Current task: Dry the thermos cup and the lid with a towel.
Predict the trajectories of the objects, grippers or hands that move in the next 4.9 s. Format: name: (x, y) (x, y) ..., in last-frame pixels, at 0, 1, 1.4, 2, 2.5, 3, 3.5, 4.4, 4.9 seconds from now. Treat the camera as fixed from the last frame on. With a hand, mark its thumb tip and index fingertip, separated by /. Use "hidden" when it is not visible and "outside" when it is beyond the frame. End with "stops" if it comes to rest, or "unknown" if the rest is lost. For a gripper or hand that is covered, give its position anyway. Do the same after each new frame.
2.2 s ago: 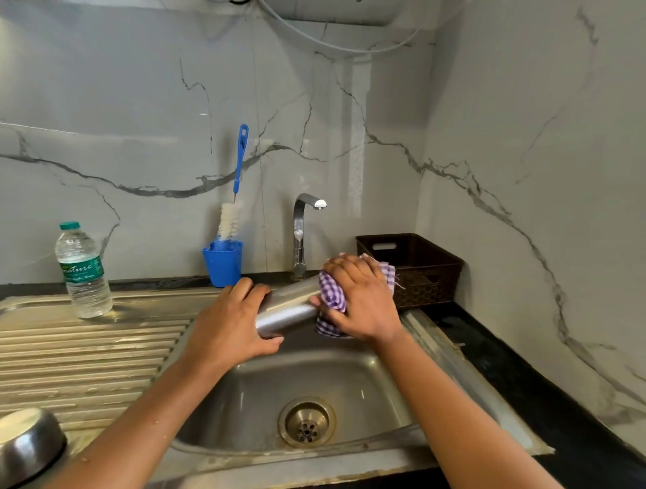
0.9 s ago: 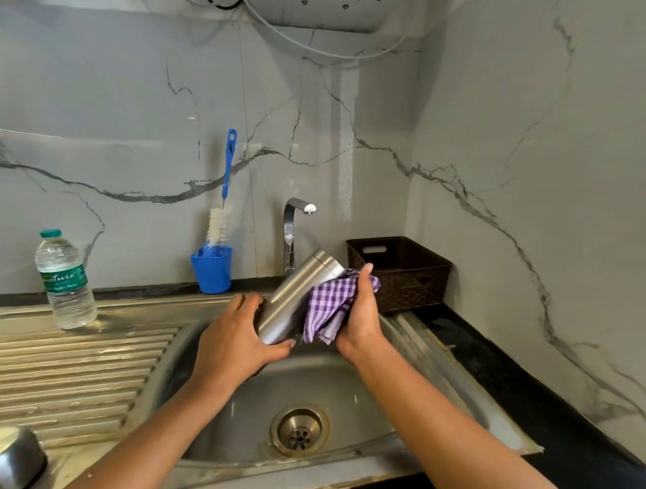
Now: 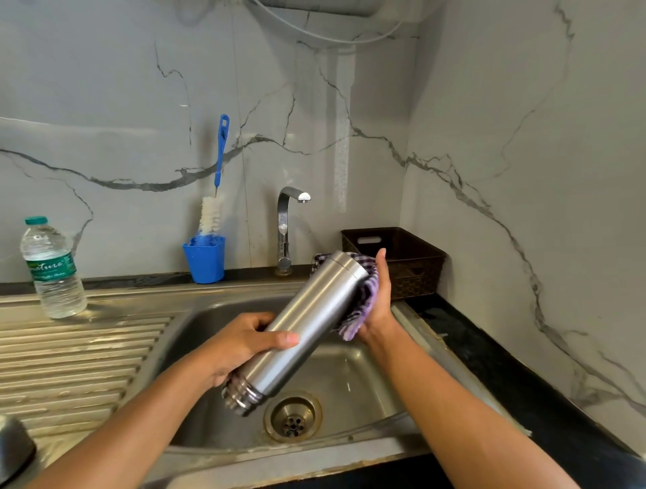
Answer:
stainless steel thermos: (298, 331) (284, 294) (275, 292) (284, 291) (291, 279) (303, 286) (295, 281) (265, 290) (267, 305)
purple checkered towel: (361, 299) (346, 288) (343, 285) (346, 312) (357, 309) (369, 318) (362, 312) (320, 284) (320, 295)
left hand: (299, 351)/(299, 326) (290, 342)/(265, 288) (278, 336)/(258, 283) (276, 327)/(252, 273) (221, 295)/(224, 289) (235, 305)/(235, 267) (233, 297)/(228, 259) (246, 287)/(237, 265) (254, 288)/(239, 275)
right hand: (379, 247)/(326, 266) (322, 257)/(322, 227) (309, 264)/(321, 235) (318, 275)/(325, 251) (341, 273)/(347, 244) (361, 288)/(354, 253) (350, 276)/(352, 254) (280, 320)/(268, 273) (273, 341)/(268, 277)

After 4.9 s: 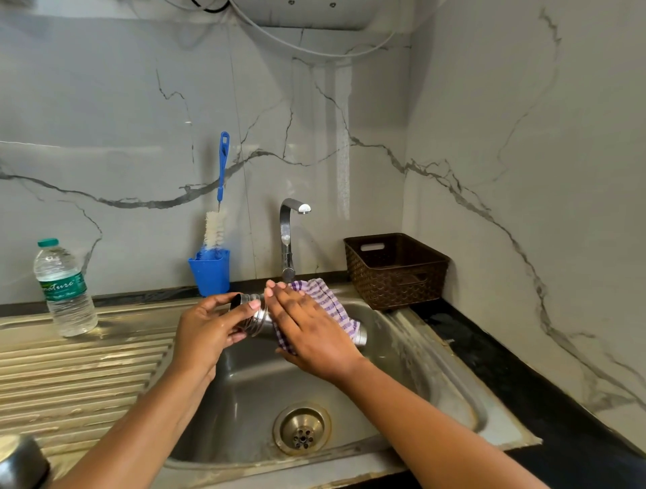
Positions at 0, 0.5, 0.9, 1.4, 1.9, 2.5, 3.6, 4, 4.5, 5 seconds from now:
stainless steel thermos: (271, 317) (282, 344) (298, 363) (259, 333) (256, 339) (262, 341) (271, 345) (259, 345) (198, 316) outside
purple checkered towel: (323, 305) (308, 357) (336, 374) (278, 346) (319, 348) (328, 350) (308, 370) (319, 324) (315, 322) (236, 348)
left hand: (256, 301)/(242, 288) (256, 303)/(245, 304) (254, 346)/(266, 304) (251, 301)/(237, 302) (243, 296)/(231, 312) (254, 300)/(243, 325) (273, 324)/(269, 298) (284, 339)/(262, 299) (232, 299)/(198, 269) (37, 309)/outside
right hand: (278, 352)/(270, 290) (283, 370)/(276, 304) (298, 382)/(278, 320) (252, 364)/(271, 286) (249, 369)/(264, 295) (250, 363)/(270, 298) (264, 345)/(268, 315) (313, 279)/(308, 278) (315, 280)/(307, 277) (228, 304)/(225, 300)

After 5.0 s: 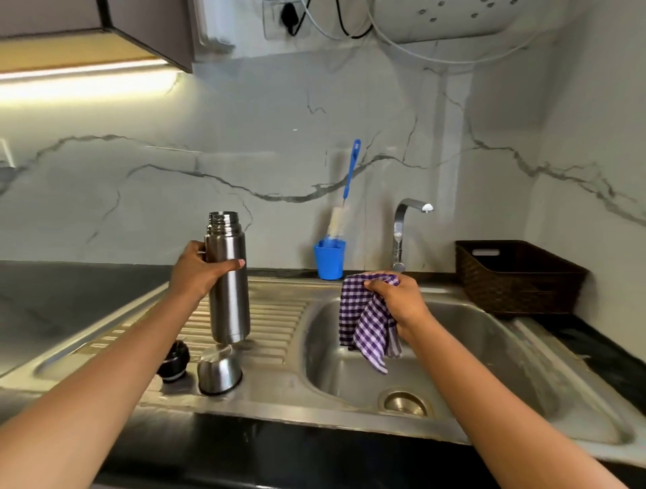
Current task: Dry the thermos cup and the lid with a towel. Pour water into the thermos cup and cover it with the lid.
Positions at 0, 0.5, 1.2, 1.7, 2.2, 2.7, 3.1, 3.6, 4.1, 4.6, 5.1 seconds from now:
stainless steel thermos: (228, 280) (215, 290) stops
purple checkered towel: (367, 319) (349, 318) (418, 292) (551, 239) (524, 242) (530, 287) stops
clear plastic water bottle with green label: (236, 258) (236, 258) (236, 258) (236, 258) (236, 258) (236, 258) (236, 258) (236, 258) (236, 258) (261, 259) (292, 260)
teal bottle cap: (229, 223) (229, 223) (229, 223) (229, 223) (229, 223) (229, 223) (229, 223) (229, 223) (229, 223) (259, 220) (297, 216)
brown plastic basket: (518, 276) (518, 276) (518, 276) (513, 281) (512, 278) (505, 276) (507, 281) (519, 275) stops
left hand: (244, 265)/(213, 249) (231, 273)/(200, 260) (390, 240)/(394, 252) (481, 241)/(478, 254) (484, 280)/(483, 261) (488, 275)/(490, 262) (498, 251)/(495, 261) (429, 225)/(414, 230) (158, 301)/(152, 295) (183, 322)/(174, 314) (175, 313)/(172, 308)
right hand: (368, 281)/(366, 277) (343, 281)/(349, 277) (421, 269)/(424, 267) (564, 212)/(576, 204) (527, 221)/(539, 209) (569, 280)/(586, 269) (554, 274)/(571, 274) (436, 257)/(444, 246) (266, 291)/(273, 285) (214, 258)/(231, 256) (272, 268)/(296, 253)

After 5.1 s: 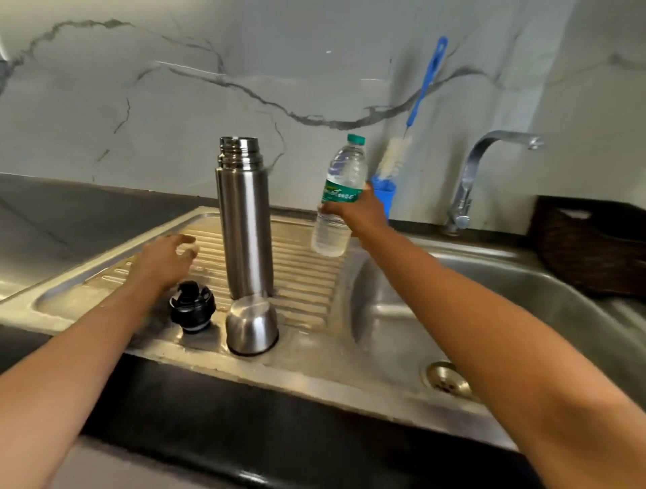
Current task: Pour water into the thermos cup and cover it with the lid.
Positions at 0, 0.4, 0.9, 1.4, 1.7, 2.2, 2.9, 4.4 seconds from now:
clear plastic water bottle with green label: (340, 198) (471, 233) (482, 242) (445, 244) (449, 245) (440, 245) (362, 182) (401, 205)
teal bottle cap: (355, 139) (536, 148) (569, 175) (533, 189) (519, 191) (482, 163) (441, 249) (310, 343)
left hand: (196, 249)/(193, 242) (292, 197)/(310, 188) (488, 319)/(454, 274) (438, 307)/(424, 266) (450, 299)/(430, 267) (463, 304)/(440, 268) (389, 244)/(374, 214) (347, 181)/(308, 156)
right hand: (317, 206)/(344, 189) (449, 234)/(471, 223) (469, 241)/(483, 222) (516, 159)/(523, 201) (502, 171)/(516, 201) (488, 168)/(460, 163) (443, 258)/(431, 241) (379, 172)/(407, 133)

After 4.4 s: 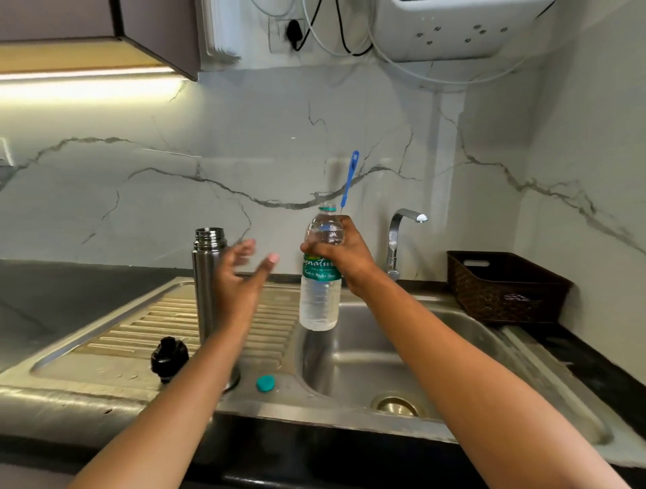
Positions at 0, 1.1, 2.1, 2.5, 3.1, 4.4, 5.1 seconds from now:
stainless steel thermos: (209, 287) (365, 320) (373, 338) stops
clear plastic water bottle with green label: (322, 270) (429, 284) (449, 269) (445, 263) (442, 255) (431, 244) (423, 237)
left hand: (280, 258)/(256, 242) (388, 305)/(361, 283) (396, 328)/(372, 297) stops
right hand: (301, 251)/(320, 224) (400, 268)/(414, 234) (424, 289)/(391, 253) (419, 283)/(385, 255) (421, 276)/(384, 255) (419, 256)/(382, 246) (419, 257)/(376, 245)

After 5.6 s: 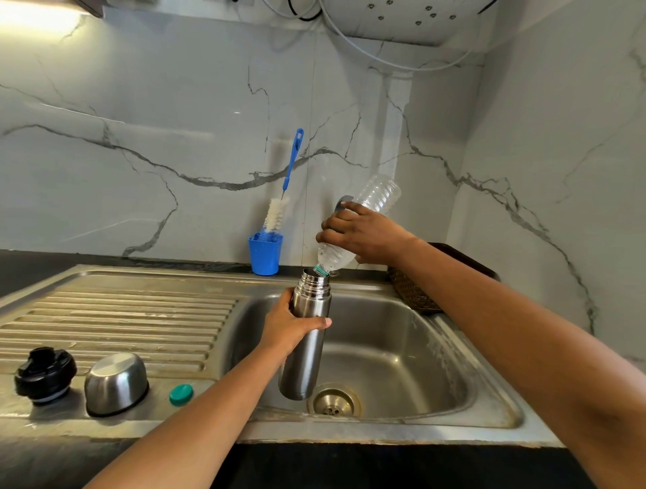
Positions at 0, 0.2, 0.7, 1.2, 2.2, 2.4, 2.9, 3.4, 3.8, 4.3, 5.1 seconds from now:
stainless steel thermos: (308, 335) (308, 335) (307, 335) (306, 336) (306, 335) (306, 336) (303, 332) (201, 252) (112, 276) (90, 287) (71, 274)
clear plastic water bottle with green label: (357, 225) (356, 223) (353, 221) (349, 217) (343, 212) (351, 207) (379, 224) (325, 275) (263, 294) (240, 294) (192, 283)
left hand: (331, 324)/(310, 294) (331, 325)/(310, 295) (330, 325)/(309, 295) (329, 325)/(309, 295) (328, 323)/(306, 295) (329, 323)/(307, 294) (327, 319)/(302, 289) (230, 229)/(198, 207) (142, 247)/(100, 230) (120, 256)/(75, 239) (174, 325)/(161, 257)
right hand: (360, 249)/(318, 234) (358, 250)/(316, 231) (361, 247)/(319, 228) (356, 238)/(318, 222) (358, 236)/(313, 223) (359, 232)/(317, 217) (362, 248)/(351, 206) (304, 255)/(326, 239) (246, 271)/(271, 255) (227, 272)/(254, 253) (205, 270)/(223, 273)

